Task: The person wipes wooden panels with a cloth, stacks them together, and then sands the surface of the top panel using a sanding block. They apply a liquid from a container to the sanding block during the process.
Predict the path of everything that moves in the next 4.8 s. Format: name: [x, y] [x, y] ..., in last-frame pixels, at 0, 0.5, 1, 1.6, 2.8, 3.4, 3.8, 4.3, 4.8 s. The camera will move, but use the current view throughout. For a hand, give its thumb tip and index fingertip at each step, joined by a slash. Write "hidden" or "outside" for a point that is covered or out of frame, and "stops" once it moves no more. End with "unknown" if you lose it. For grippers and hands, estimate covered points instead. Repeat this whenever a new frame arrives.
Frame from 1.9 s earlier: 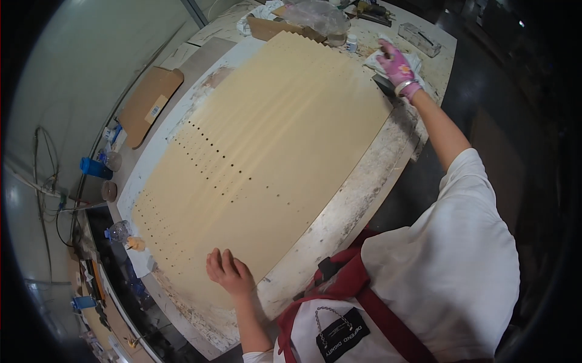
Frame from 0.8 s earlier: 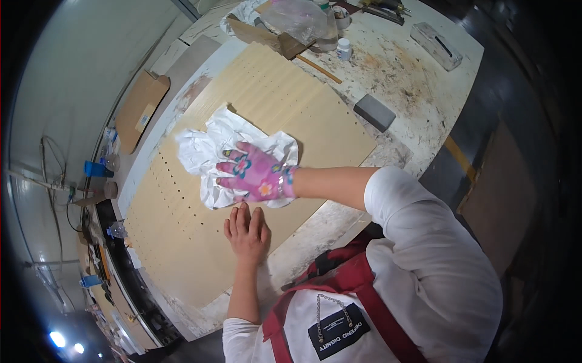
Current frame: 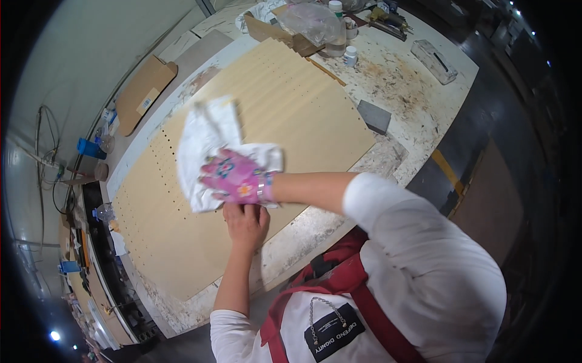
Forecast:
white cloth: [223, 154] [291, 75] [315, 51] [304, 49] [226, 68] [170, 137] [277, 40] [166, 172] [281, 78]
left hand: [257, 207]/[250, 193] [248, 213]/[248, 195] [251, 215]/[251, 200] [252, 216]/[252, 203] [258, 220]/[258, 206] [257, 217]/[257, 205] [255, 213]/[256, 200] [256, 217]/[252, 201] [258, 209]/[257, 195]
right hand: [221, 192]/[209, 174] [275, 68]/[273, 66] [292, 40]/[299, 35] [296, 49]/[295, 43] [232, 71]/[222, 65] [156, 174]/[152, 160] [269, 48]/[270, 49] [164, 214]/[152, 204] [269, 118]/[267, 103]

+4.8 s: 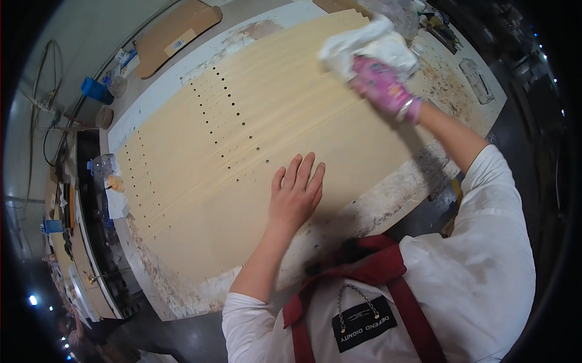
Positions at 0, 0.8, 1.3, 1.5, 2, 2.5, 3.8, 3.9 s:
white cloth: [368, 50] [284, 88] [121, 200] [167, 174] [152, 175] [139, 186] [191, 117] [197, 113]
left hand: [315, 183]/[319, 167] [321, 128]/[307, 101] [129, 215]/[123, 214] [194, 179]/[177, 170] [176, 161]/[167, 151] [165, 180]/[160, 175] [175, 124]/[166, 119] [193, 116]/[182, 109]
right hand: [346, 86]/[342, 71] [354, 78]/[351, 62] [355, 77]/[351, 64] [358, 76]/[354, 64] [359, 79]/[356, 67] [352, 81]/[351, 66] [359, 81]/[355, 68] [360, 81]/[356, 67]

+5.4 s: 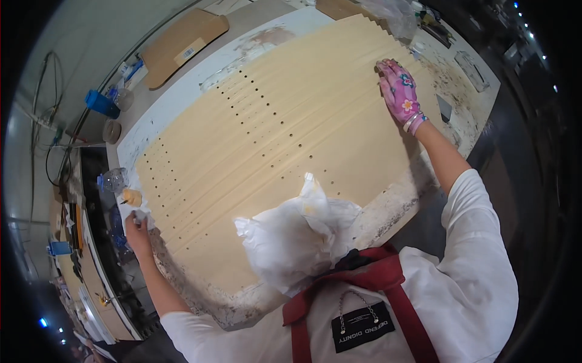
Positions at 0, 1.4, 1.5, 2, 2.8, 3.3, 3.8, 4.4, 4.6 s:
small light gray sanding block: [140, 216] [327, 102] [321, 110] [318, 108] [324, 106] [327, 109] [347, 87] [352, 92] [282, 134]
left hand: [144, 222]/[136, 213] [318, 196]/[319, 183] [318, 198]/[319, 183] [320, 199]/[322, 186] [321, 197]/[322, 185] [320, 199]/[322, 188] [320, 199]/[322, 186] [326, 193]/[328, 182] [325, 193]/[326, 182]
right hand: [383, 80]/[379, 66] [339, 108]/[331, 84] [334, 115]/[323, 93] [334, 113]/[321, 91] [342, 104]/[323, 91] [345, 106]/[323, 98] [356, 93]/[339, 79] [361, 92]/[342, 82] [302, 128]/[279, 122]

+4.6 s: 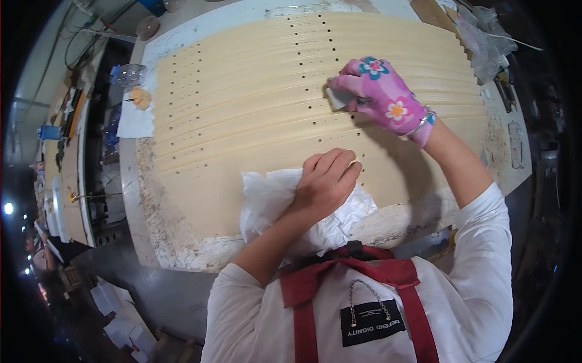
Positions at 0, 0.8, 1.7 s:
small light gray sanding block: [338, 97] [326, 101] [198, 131]
left hand: [349, 177]/[358, 168] [177, 168]/[167, 160] [182, 172]/[172, 159]
right hand: [362, 102]/[342, 83] [338, 116]/[328, 86] [206, 138]/[198, 130]

